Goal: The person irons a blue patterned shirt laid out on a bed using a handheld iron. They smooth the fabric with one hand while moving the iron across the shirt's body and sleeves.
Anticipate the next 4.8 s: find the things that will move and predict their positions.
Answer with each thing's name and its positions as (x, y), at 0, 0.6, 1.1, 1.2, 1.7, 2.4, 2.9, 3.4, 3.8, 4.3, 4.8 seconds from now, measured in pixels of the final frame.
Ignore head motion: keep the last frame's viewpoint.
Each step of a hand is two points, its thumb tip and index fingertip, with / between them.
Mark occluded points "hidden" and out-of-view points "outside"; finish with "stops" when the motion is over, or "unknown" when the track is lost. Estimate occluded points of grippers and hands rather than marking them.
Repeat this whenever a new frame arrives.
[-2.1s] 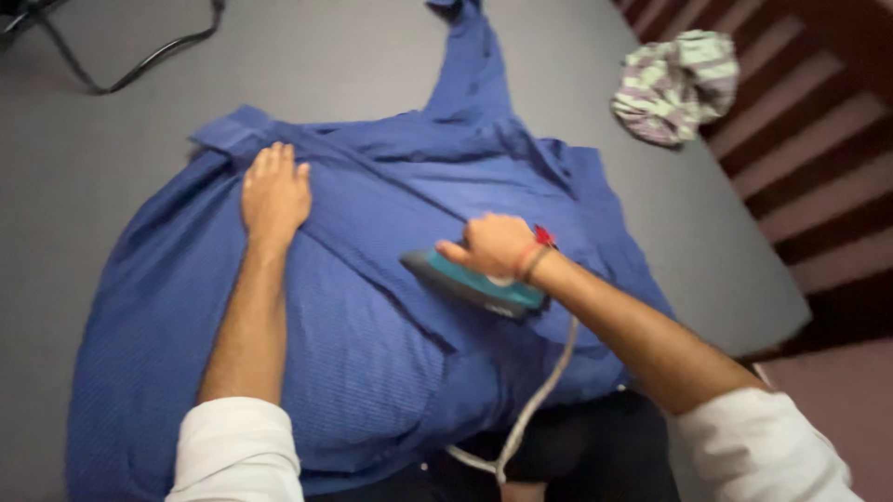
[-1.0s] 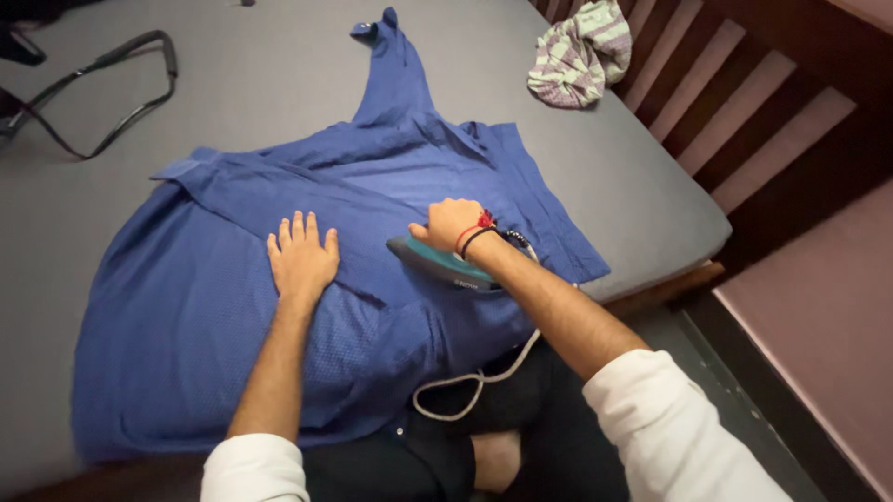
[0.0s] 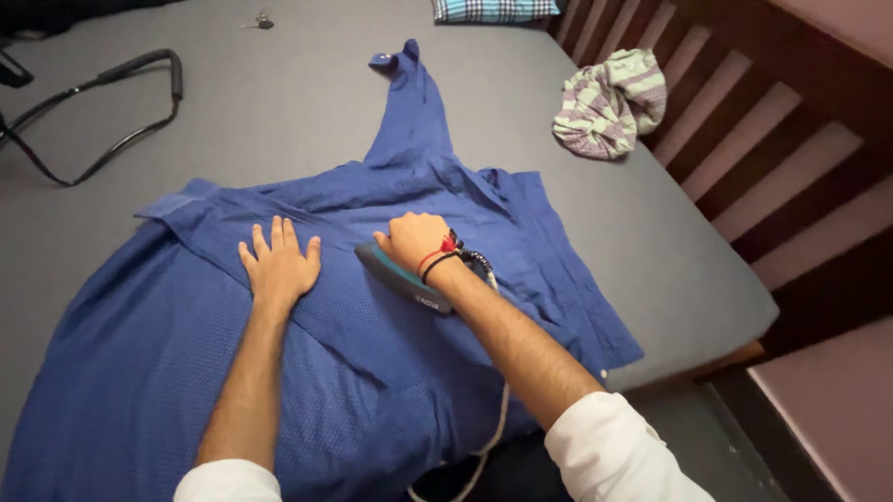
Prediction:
teal and black iron: (410, 279) (430, 304) (392, 275) (380, 261) (349, 234) (345, 247) (446, 347) (377, 287) (407, 348) (377, 297) (417, 331)
left hand: (316, 242)/(283, 219) (306, 240)/(280, 217) (296, 236)/(272, 215) (291, 236)/(266, 215) (274, 240)/(237, 218) (271, 239)/(262, 212) (271, 240)/(266, 214) (264, 239)/(261, 215) (268, 241)/(264, 217) (264, 238)/(262, 214) (314, 243)/(294, 222)
right hand: (376, 236)/(401, 240) (390, 268)/(423, 274) (350, 237)/(384, 241) (338, 222)/(370, 224) (305, 198)/(335, 199) (301, 213)/(331, 211) (416, 334)/(448, 320) (334, 257)/(370, 255) (373, 336)/(410, 320) (332, 257)/(364, 260) (368, 291)/(406, 293)

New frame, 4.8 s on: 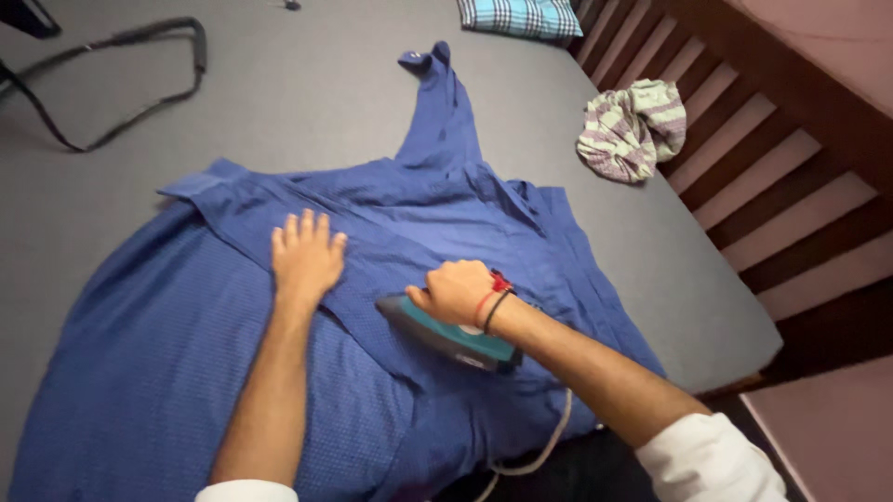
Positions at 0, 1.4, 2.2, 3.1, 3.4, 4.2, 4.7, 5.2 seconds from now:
teal and black iron: (452, 335) (367, 259) (406, 269) (379, 260) (370, 262) (478, 316) (476, 327) (410, 262)
left hand: (342, 237)/(322, 213) (248, 200)/(250, 188) (255, 225)/(197, 220) (247, 225)/(205, 211) (246, 227)/(205, 212) (398, 241)/(383, 210) (353, 244)/(334, 218) (336, 241)/(324, 216)
right hand: (407, 291)/(441, 296) (326, 211)/(351, 211) (367, 220)/(393, 225) (336, 219)/(367, 219) (321, 228)/(355, 225) (442, 269)/(469, 277) (433, 289)/(465, 291) (377, 212)/(399, 216)

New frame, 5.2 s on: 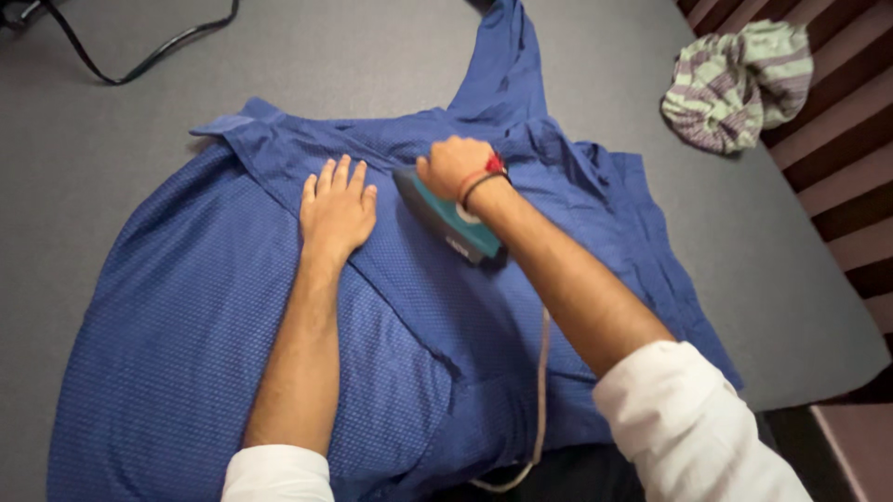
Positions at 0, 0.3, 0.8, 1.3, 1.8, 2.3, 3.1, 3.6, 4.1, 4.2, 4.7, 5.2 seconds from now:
teal and black iron: (451, 219) (463, 228) (524, 292) (444, 192) (507, 300) (462, 271) (471, 231) (473, 234) (511, 294) (493, 274) (474, 264) (484, 279)
left hand: (372, 191)/(360, 163) (368, 187)/(355, 159) (373, 182)/(358, 154) (368, 179)/(354, 152) (367, 181)/(353, 154) (364, 177)/(351, 152) (362, 179)/(349, 152) (362, 181)/(351, 153) (363, 180)/(351, 152) (361, 179)/(350, 151) (357, 175)/(344, 150) (374, 243)/(357, 211)
right hand: (419, 161)/(441, 168) (428, 174)/(453, 178) (485, 246)/(520, 255) (403, 140)/(435, 145) (467, 264)/(504, 262) (421, 238)/(459, 238) (443, 176)/(464, 186) (435, 179)/(459, 186) (471, 253)/(506, 258) (452, 229)/(484, 237) (434, 213)/(459, 223) (445, 230)/(469, 239)

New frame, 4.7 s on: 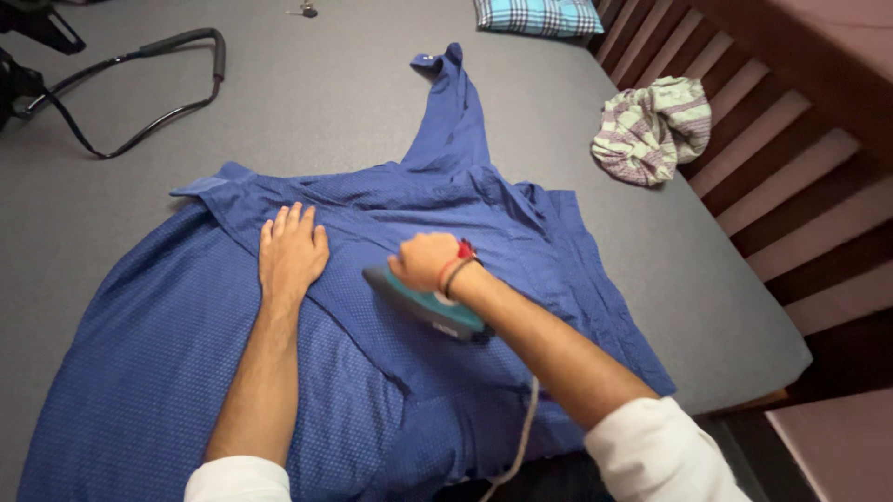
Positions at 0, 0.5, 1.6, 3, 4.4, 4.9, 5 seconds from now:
teal and black iron: (430, 304) (439, 318) (427, 296) (412, 292) (418, 291) (396, 298) (397, 299)
left hand: (319, 230)/(307, 208) (334, 291)/(318, 262) (319, 273)/(302, 246) (306, 266)/(292, 242) (393, 266)/(401, 251) (386, 260)/(386, 257) (385, 260)/(385, 257)
right hand: (388, 260)/(414, 267) (398, 275)/(424, 281) (391, 256)/(398, 261) (370, 252)/(381, 259) outside outside outside

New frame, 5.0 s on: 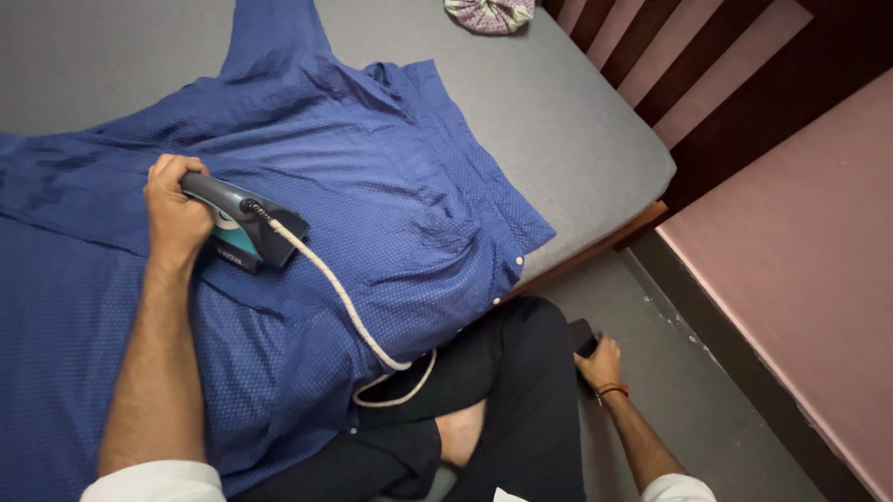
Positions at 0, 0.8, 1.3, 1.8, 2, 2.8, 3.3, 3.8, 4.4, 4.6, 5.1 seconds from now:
teal and black iron: (241, 223) (224, 254) (210, 241) (202, 237) (191, 250) (190, 240) (178, 268) (173, 205) (163, 241) (152, 214) (205, 269)
left hand: (208, 184)/(204, 180) (214, 217)/(202, 207) (205, 202)/(190, 196) (151, 190)/(156, 193) (176, 204)/(138, 215) (187, 177)/(158, 184) (171, 207)/(161, 218) (136, 147)/(125, 149) (138, 187)/(129, 188) (122, 155)/(106, 155) (201, 200)/(187, 211)
right hand: (568, 350)/(600, 327) (570, 345)/(609, 326) (426, 237)/(419, 211) (268, 206)/(280, 169) (266, 209)/(277, 172) (272, 209)/(282, 172) (270, 208)/(280, 171) (274, 211)/(283, 174) stops

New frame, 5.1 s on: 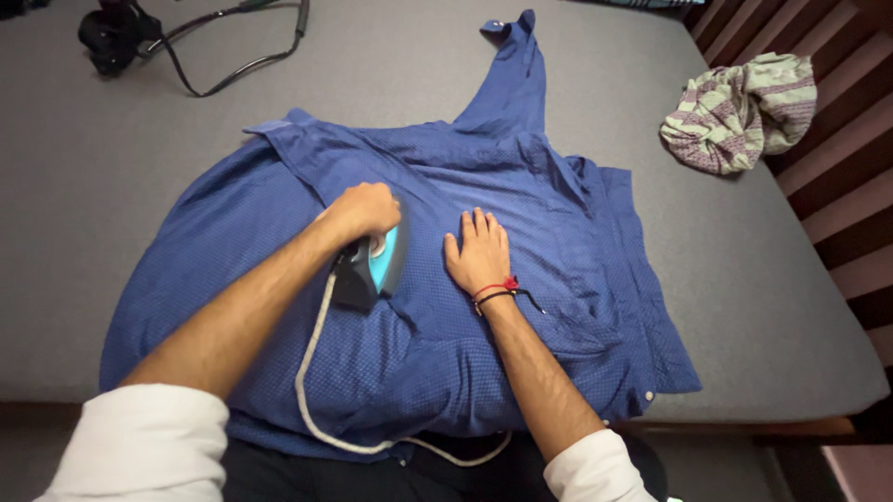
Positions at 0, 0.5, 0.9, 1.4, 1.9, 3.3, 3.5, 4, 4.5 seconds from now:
teal and black iron: (371, 259) (385, 215) (377, 249) (388, 249) (407, 241) (405, 266) (411, 233) (398, 229) (397, 226)
left hand: (396, 208)/(381, 212) (393, 169)/(388, 170) (404, 204)/(388, 205) (415, 211)/(403, 212) (422, 197)/(417, 192) (411, 220)/(406, 213) (418, 185)/(407, 178) (338, 203)/(318, 178) (323, 196)/(313, 173)
right hand: (448, 238)/(468, 213) (449, 237)/(469, 212) (457, 234)/(468, 212) (460, 233)/(471, 211) (466, 233)/(473, 212) (458, 234)/(466, 215) (461, 232)/(469, 214) (459, 230)/(467, 210) (376, 198)/(407, 190)

